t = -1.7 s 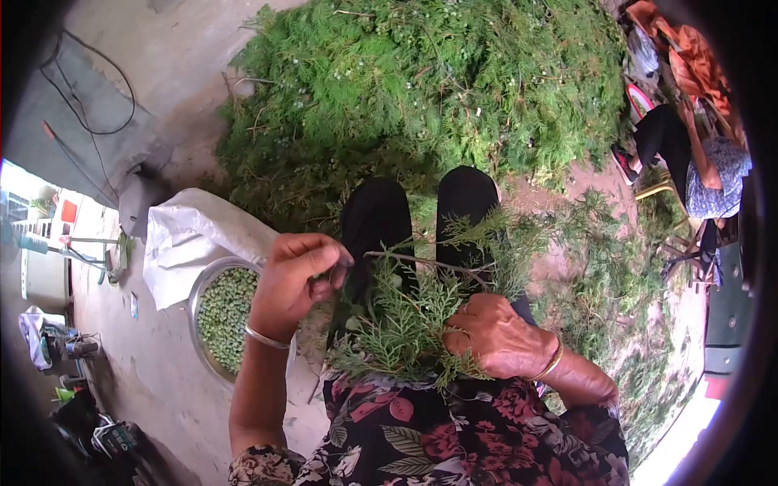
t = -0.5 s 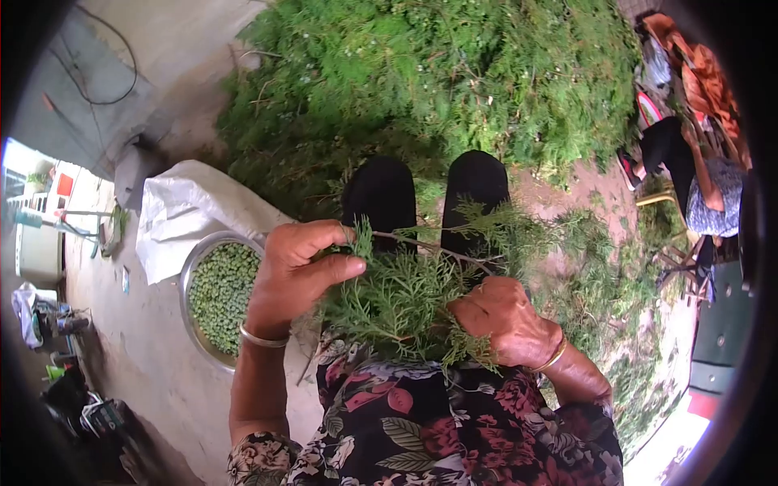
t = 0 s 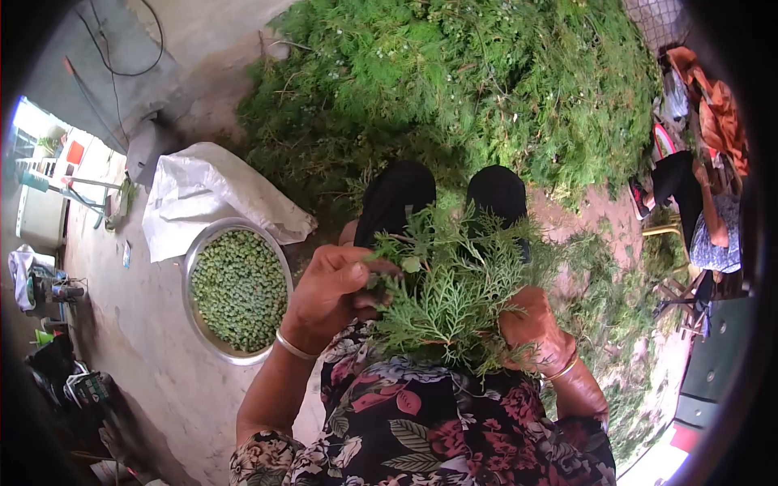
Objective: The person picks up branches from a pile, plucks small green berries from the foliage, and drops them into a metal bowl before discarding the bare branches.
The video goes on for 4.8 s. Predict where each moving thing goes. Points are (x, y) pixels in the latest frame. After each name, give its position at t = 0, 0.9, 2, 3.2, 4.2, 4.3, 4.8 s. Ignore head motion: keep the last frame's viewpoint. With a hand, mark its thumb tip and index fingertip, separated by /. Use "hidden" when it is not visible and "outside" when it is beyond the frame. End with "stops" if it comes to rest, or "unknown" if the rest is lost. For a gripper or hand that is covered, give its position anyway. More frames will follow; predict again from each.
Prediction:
cypress branch with grey-brown stem: (456, 279) (458, 292) (479, 289) (505, 204) (350, 106) (344, 99) (345, 86)
small cypress sprig: hidden hidden hidden hidden (506, 231) (506, 237) (531, 259)
left hand: (363, 264)/(383, 281) (208, 264)/(205, 253) (403, 291)/(404, 292) (422, 261)/(445, 231) (334, 205)/(348, 191) (324, 206)/(338, 194) (289, 196)/(311, 184)
right hand: (499, 337)/(499, 322) (503, 354)/(510, 343) (485, 358)/(500, 347) (556, 143)/(558, 180) (508, 247)/(508, 238) (500, 262)/(509, 232) (540, 266)/(544, 262)

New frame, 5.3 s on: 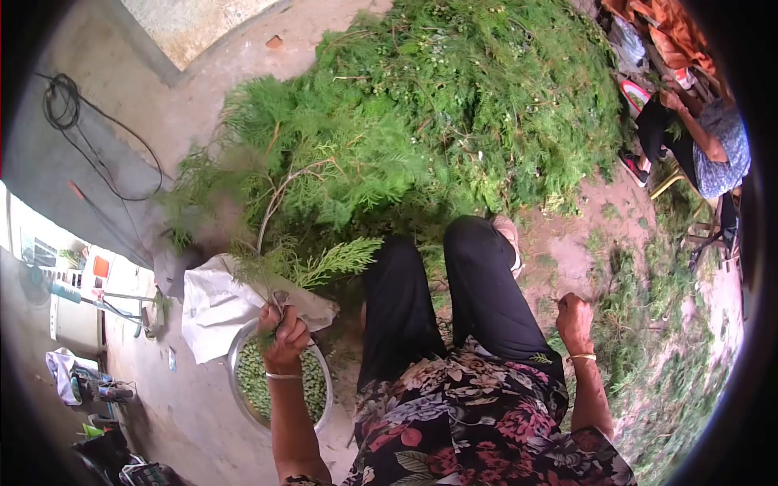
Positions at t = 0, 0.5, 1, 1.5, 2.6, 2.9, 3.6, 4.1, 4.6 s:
cypress branch with grey-brown stem: (277, 194) (299, 196) (707, 371) hidden hidden hidden hidden hidden hidden
forked cypress branch bearing berries: hidden hidden hidden (408, 241) (418, 207) (386, 162) (397, 171) (418, 167) (409, 169)
left hand: (268, 308)/(279, 300) (265, 269)/(276, 264) (665, 417)/(671, 407) (410, 262)/(399, 262) (414, 214)/(412, 221) (385, 170)/(387, 177) (383, 189)/(387, 188) (366, 194)/(373, 189) (342, 182)/(356, 177)
right hand: (563, 304)/(563, 305) (546, 319)/(552, 316) (544, 317)/(550, 311) (518, 177)/(520, 172) (443, 161)/(448, 163) (419, 159)/(428, 174) (396, 157)/(394, 152) (430, 133)/(431, 140) (427, 141)/(428, 141)

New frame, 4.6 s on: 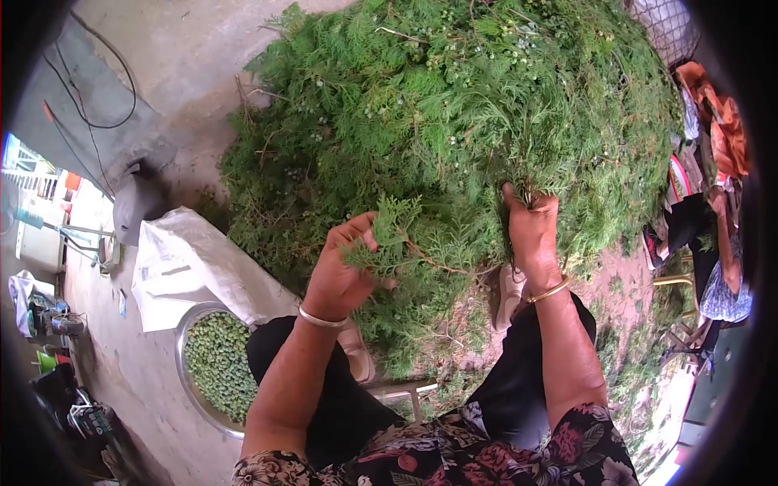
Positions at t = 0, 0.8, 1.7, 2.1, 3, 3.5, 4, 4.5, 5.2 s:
forked cypress branch bearing berries: (468, 225) (507, 191) (436, 237) (428, 235) (432, 217) (428, 224) (424, 226) (420, 232) (445, 251)
handful of green berries: hidden (310, 228) (344, 240) (286, 227) (338, 236) (371, 242) (372, 256) (361, 253) (347, 249)
left hand: (365, 228)/(387, 217) (313, 214)/(320, 209) (367, 224)/(368, 229) (275, 197)/(283, 196) (446, 277)/(443, 268) (377, 218)/(377, 217) (375, 222)/(375, 228) (379, 234)/(374, 231) (341, 219)/(355, 225)
right hand: (504, 189)/(504, 187) (539, 212)/(532, 188) (486, 246)/(470, 214) (479, 244)/(468, 216) (432, 244)/(458, 231) (444, 252)/(459, 229) (435, 250)/(446, 233) (444, 256)/(446, 240) (464, 258)/(472, 232)

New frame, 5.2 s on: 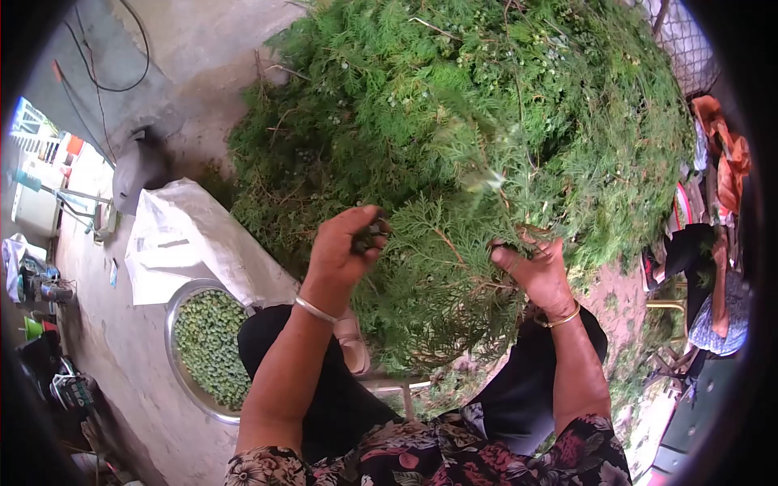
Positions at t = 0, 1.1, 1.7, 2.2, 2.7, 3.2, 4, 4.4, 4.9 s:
forked cypress branch bearing berries: (468, 249) (447, 239) (441, 234) (428, 237) (442, 231) (470, 219) (474, 221) (476, 211) (484, 218)
handful of green berries: (368, 237) (382, 243) (380, 256) (352, 239) (333, 246) (405, 241) hidden hidden hidden
left hand: (366, 206)/(379, 213) (384, 213)/(394, 222) (398, 231)/(396, 226) (364, 217)/(367, 212) (344, 241)/(343, 226) (413, 226)/(423, 218) (470, 270)/(470, 253) (456, 254)/(457, 246) (466, 263)/(465, 260)
right hand: (489, 258)/(498, 233) (492, 262)/(477, 240) (493, 265)/(484, 241) (488, 264)/(473, 244) (524, 247)/(511, 226) (519, 243)/(521, 232) (472, 234)/(482, 238) (479, 240)/(491, 233) (471, 251)/(474, 243)

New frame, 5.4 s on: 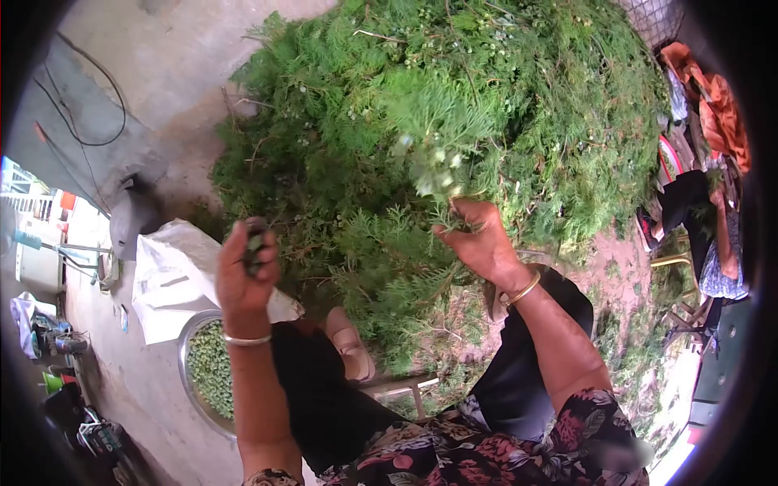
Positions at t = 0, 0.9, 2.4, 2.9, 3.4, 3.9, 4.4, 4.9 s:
forked cypress branch bearing berries: (438, 207) (412, 230) (419, 220) (428, 213) (413, 227) (416, 221) (414, 234) (411, 248)
left hand: (242, 229)/(256, 224) (283, 307)/(275, 296) (383, 222)/(384, 225) (312, 212)/(322, 207) (391, 221)/(389, 223) (436, 248)/(434, 251) (389, 209)/(373, 191) (398, 216)/(383, 216)
right hand: (438, 228)/(450, 222) (454, 235)/(453, 222) (453, 237)/(447, 226) (459, 235)/(454, 225) (425, 247)/(438, 236) (421, 227)/(430, 242) (424, 231)/(436, 251) (420, 249)/(436, 266)

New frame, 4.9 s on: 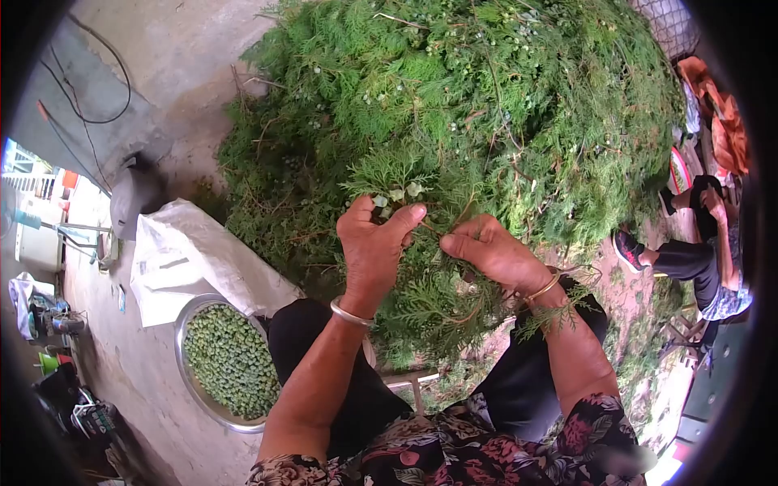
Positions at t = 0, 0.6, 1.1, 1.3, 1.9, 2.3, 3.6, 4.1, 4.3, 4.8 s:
forked cypress branch bearing berries: (432, 243) (429, 238) (440, 239) (451, 239) (449, 224) (448, 221) (459, 218) (460, 205) (466, 200) (466, 202)
handful of green berries: hidden hidden (312, 203) (347, 215) (412, 235) hidden (384, 220) (397, 216) (417, 226) (430, 237)
left hand: (421, 209)/(404, 208) (395, 191)/(380, 184) (313, 187)/(318, 184) (326, 192)/(345, 192) (405, 204)/(423, 211) (426, 214)/(433, 213) (385, 200)/(390, 192) (362, 188)/(406, 191) (388, 195)/(429, 205) (415, 206)/(444, 217)
right hand: (441, 245)/(455, 264) (435, 237)/(442, 257) (455, 246)/(465, 261) (465, 243)/(485, 264) (443, 242)/(450, 227) (437, 242)/(448, 227) (439, 229)/(463, 238) (454, 224)/(453, 207) (448, 222)/(451, 207) (449, 228)/(446, 221)

